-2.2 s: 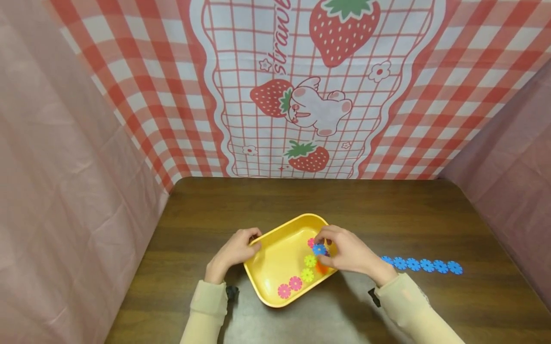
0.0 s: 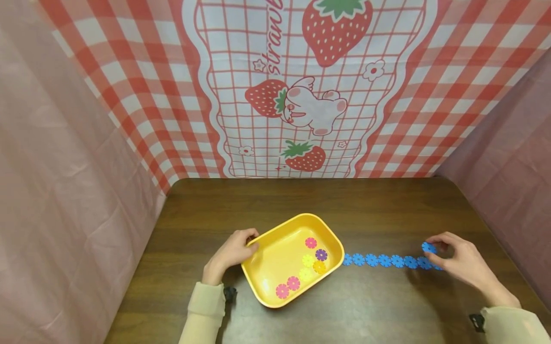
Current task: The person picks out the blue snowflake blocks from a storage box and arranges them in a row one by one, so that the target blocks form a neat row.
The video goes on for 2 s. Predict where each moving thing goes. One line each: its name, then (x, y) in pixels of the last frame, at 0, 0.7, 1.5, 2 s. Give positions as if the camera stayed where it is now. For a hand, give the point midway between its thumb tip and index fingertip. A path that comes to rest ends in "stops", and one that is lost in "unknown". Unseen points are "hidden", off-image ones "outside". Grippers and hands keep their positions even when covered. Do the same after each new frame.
blue snowflake block: (429, 248) (455, 255) (466, 263) hidden
right hand: (429, 247) (455, 253) (467, 261) unknown

